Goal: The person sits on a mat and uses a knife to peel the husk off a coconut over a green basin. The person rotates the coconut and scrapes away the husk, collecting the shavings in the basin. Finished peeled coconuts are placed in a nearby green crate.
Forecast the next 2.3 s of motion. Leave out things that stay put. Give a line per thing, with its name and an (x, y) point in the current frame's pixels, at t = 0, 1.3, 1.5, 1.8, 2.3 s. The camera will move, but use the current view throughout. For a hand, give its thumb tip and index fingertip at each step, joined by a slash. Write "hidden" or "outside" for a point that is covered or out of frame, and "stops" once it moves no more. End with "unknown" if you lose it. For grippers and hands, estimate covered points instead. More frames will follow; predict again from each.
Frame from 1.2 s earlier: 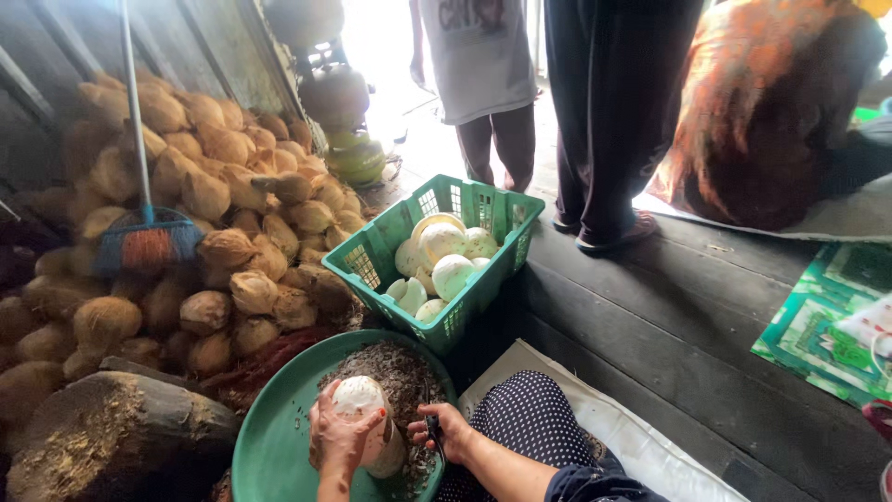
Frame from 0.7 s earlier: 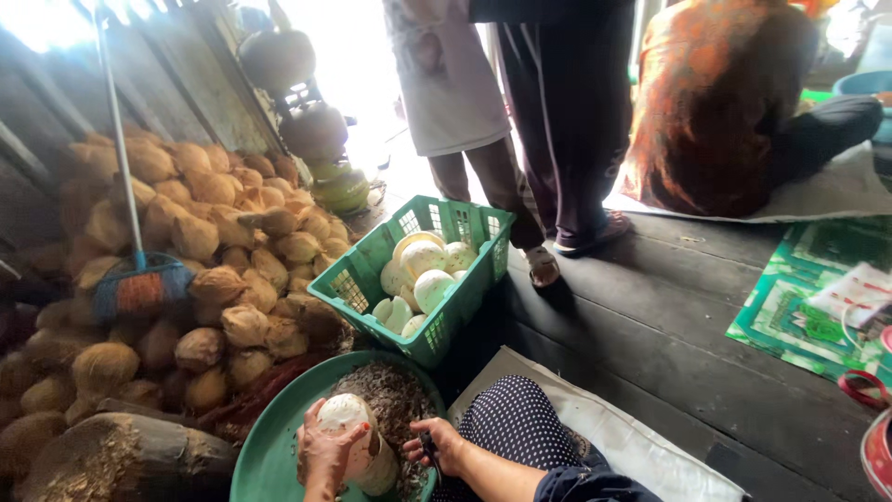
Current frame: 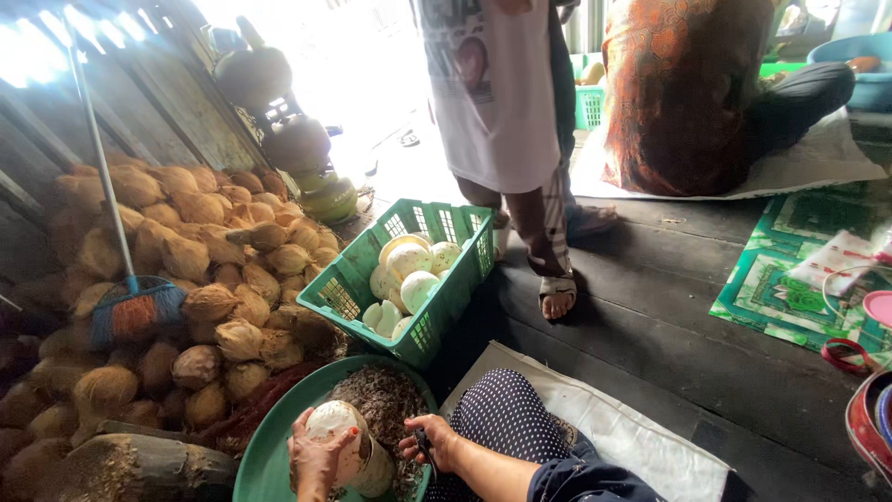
black-handled knife: (424, 445) (424, 445) (421, 443) (400, 430) (363, 409)
right hand: (405, 423)/(406, 426) (405, 426)/(409, 431) (401, 422)/(402, 431) (371, 407)/(373, 424) (358, 404)/(354, 412)

